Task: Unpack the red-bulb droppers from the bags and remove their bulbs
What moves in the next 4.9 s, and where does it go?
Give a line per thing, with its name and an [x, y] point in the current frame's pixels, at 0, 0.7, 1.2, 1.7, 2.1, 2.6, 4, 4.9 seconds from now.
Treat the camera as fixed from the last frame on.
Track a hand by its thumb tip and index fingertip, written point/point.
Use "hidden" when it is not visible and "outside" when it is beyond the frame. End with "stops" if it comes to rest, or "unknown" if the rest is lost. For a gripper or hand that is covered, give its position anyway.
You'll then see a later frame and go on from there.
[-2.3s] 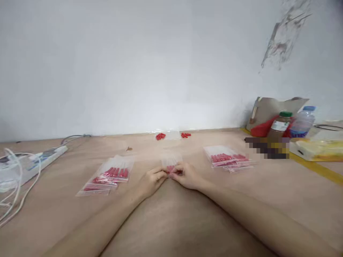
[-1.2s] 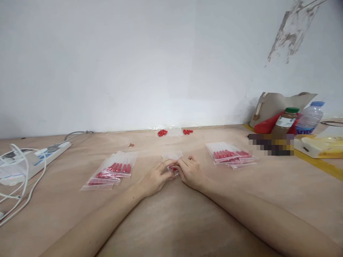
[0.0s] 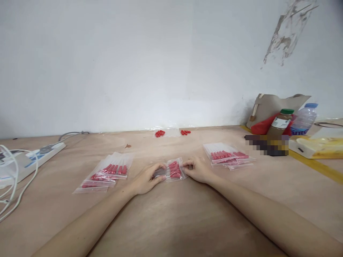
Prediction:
bunch of red-bulb droppers: hidden hidden hidden hidden [175, 172] [177, 173] [204, 152] [194, 160]
right hand: [185, 168]/[180, 169] [183, 171]/[181, 171] [180, 180]/[178, 165] [179, 181]/[179, 172] [180, 178]/[179, 173] [181, 183]/[179, 173] [204, 153]/[199, 150] [197, 167]/[195, 162]

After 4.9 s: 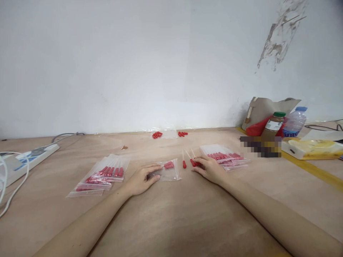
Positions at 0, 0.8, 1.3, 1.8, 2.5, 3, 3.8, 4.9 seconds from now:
clear zip bag: [165, 171] [165, 173] [163, 176] [165, 177] [161, 173] [153, 176] [142, 179] [116, 157]
bunch of red-bulb droppers: [168, 166] [168, 167] [167, 171] [170, 176] [178, 166] [192, 155] [191, 160] [193, 160]
left hand: [160, 176]/[164, 167] [159, 175]/[162, 167] [160, 179]/[165, 170] [159, 179]/[164, 170] [156, 177]/[160, 169] [157, 174]/[159, 166] [161, 172]/[157, 162] [114, 151]/[110, 147]
right hand: [194, 168]/[192, 163] [176, 169]/[175, 168] [170, 173]/[173, 167] [171, 182]/[175, 174] [180, 169]/[180, 166] [194, 156]/[190, 155] [186, 168]/[185, 165] [191, 171]/[194, 174]

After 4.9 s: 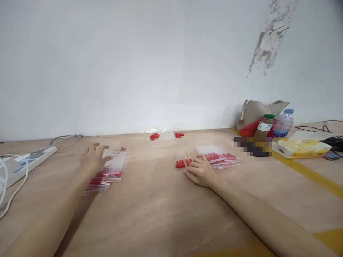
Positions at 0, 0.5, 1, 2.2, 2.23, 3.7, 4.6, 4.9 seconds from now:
clear zip bag: [115, 158] [120, 165] stops
clear zip bag: [113, 170] [110, 170] [139, 172] [158, 170] [158, 170] [158, 169] [160, 179] [160, 178]
left hand: [113, 153]/[109, 148] [112, 183]/[115, 183] [148, 181]/[151, 180] [164, 181]/[167, 175] [166, 181]/[169, 176] [166, 175]/[169, 179] [163, 175]/[168, 168] [159, 182]/[162, 168]
right hand: [186, 171]/[189, 173] [185, 172]/[187, 174] [181, 175]/[183, 177] [174, 171]/[171, 173] [174, 171]/[171, 173] [170, 175]/[168, 177] [174, 176]/[167, 174] [173, 177]/[167, 172]

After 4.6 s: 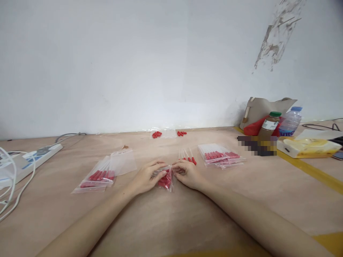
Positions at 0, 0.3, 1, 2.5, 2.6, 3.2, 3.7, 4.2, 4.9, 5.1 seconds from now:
bunch of red-bulb droppers: hidden hidden [167, 175] [176, 171] [180, 167] [190, 149] [186, 158] [186, 159] stops
left hand: [166, 173]/[170, 167] [161, 180]/[165, 166] [161, 181]/[164, 169] [160, 181]/[162, 175] stops
right hand: [176, 174]/[169, 172] [175, 175]/[169, 170] [168, 186]/[168, 174] [176, 167]/[179, 164] [181, 165]/[183, 160] [193, 154]/[185, 152] [187, 162]/[183, 160] [188, 161]/[182, 162] [193, 164]/[183, 161] [193, 164]/[185, 163]

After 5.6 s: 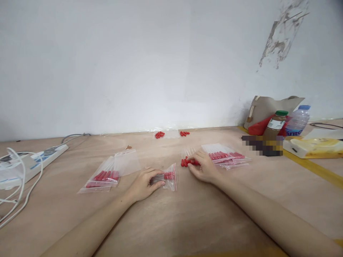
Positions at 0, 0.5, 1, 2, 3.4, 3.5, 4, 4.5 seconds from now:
clear zip bag: [164, 177] [166, 180] [167, 180] [164, 179] [158, 183] stops
bunch of red-bulb droppers: [185, 162] [185, 162] [185, 162] [185, 162] [178, 162] [175, 163] [182, 162] [182, 162]
bunch of red-bulb droppers: [168, 176] [170, 177] [173, 179] [192, 161] [184, 160] [181, 162] [187, 162] [187, 162]
left hand: [164, 181]/[167, 174] [166, 192]/[169, 173] [165, 191]/[167, 168] [162, 189]/[165, 172] [171, 158]/[171, 157] [177, 157]/[175, 156] [180, 159]/[179, 156] [165, 176]/[170, 171]
right hand: [191, 165]/[187, 164] [174, 182]/[176, 176] [174, 184]/[176, 182] [193, 160]/[194, 157] [174, 166]/[177, 164] [174, 167]/[178, 164] [191, 171]/[193, 175] [187, 181]/[187, 181]

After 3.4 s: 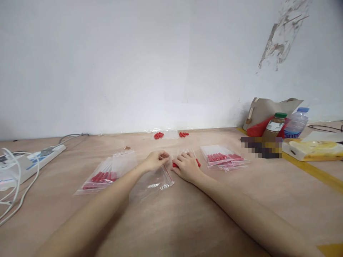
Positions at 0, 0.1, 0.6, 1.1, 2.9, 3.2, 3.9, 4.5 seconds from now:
clear zip bag: [155, 184] [155, 184] [155, 184] [156, 184] [122, 162] stops
clear zip bag: [103, 174] [103, 174] [103, 174] [103, 174] hidden [122, 154] [160, 180] [157, 175]
left hand: [170, 160]/[170, 158] [175, 159]/[174, 158] [179, 160]/[178, 158] [163, 178]/[169, 173] unknown
right hand: [172, 168]/[175, 165] [173, 168]/[177, 165] [190, 173]/[192, 177] [186, 183]/[186, 183] [187, 182]/[187, 183] [187, 182]/[187, 183] [185, 188]/[185, 185] [176, 184]/[176, 186]

